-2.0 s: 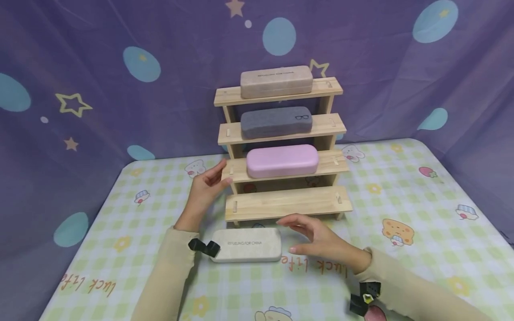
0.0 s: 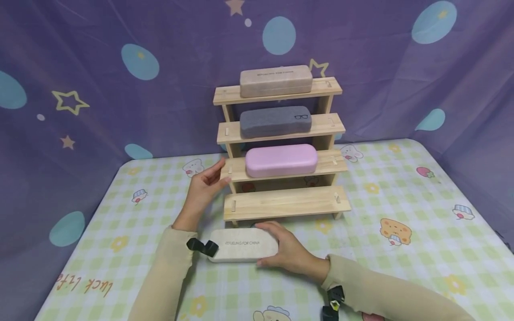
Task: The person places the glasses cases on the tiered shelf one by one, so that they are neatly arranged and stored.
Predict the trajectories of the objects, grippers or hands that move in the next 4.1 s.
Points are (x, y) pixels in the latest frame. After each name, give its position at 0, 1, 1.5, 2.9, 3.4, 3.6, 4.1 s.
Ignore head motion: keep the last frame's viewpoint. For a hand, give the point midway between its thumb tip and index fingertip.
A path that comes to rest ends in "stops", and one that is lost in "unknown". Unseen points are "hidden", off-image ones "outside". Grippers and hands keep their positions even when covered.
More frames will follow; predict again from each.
white glasses case: (244, 245) (253, 245) (267, 242) (286, 206) (288, 200) stops
right hand: (249, 244) (259, 244) (273, 240) (295, 203) (295, 196) stops

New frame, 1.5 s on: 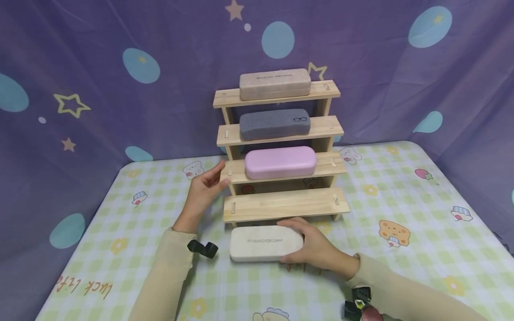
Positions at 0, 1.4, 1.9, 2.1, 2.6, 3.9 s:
white glasses case: (267, 243) (286, 208) (287, 201) stops
right hand: (272, 241) (294, 204) (294, 198) stops

